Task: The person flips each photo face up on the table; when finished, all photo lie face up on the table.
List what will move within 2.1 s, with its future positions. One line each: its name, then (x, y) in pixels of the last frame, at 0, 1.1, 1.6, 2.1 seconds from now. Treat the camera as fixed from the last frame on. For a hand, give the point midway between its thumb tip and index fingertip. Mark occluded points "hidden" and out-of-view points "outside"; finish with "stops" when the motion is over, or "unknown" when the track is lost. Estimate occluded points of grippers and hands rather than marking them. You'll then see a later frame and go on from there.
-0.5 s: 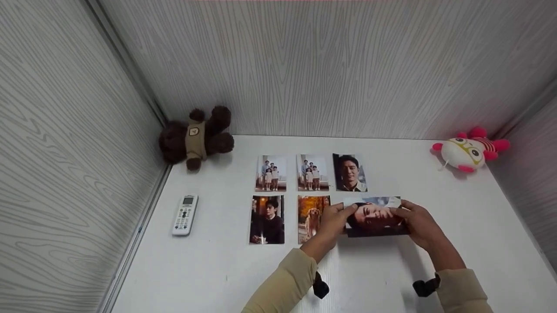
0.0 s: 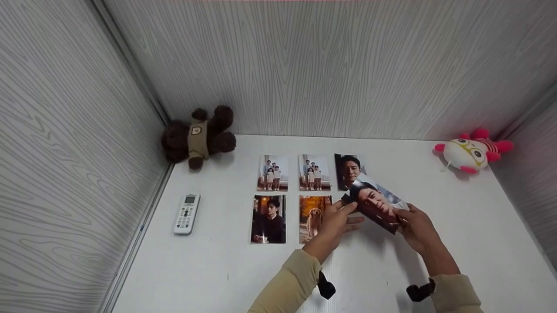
close-up portrait photo of a man: (375, 204) (375, 213) (371, 218) (369, 222)
left hand: (352, 197) (357, 203) (357, 209) (357, 213)
right hand: (391, 199) (381, 206) (381, 207) (381, 211)

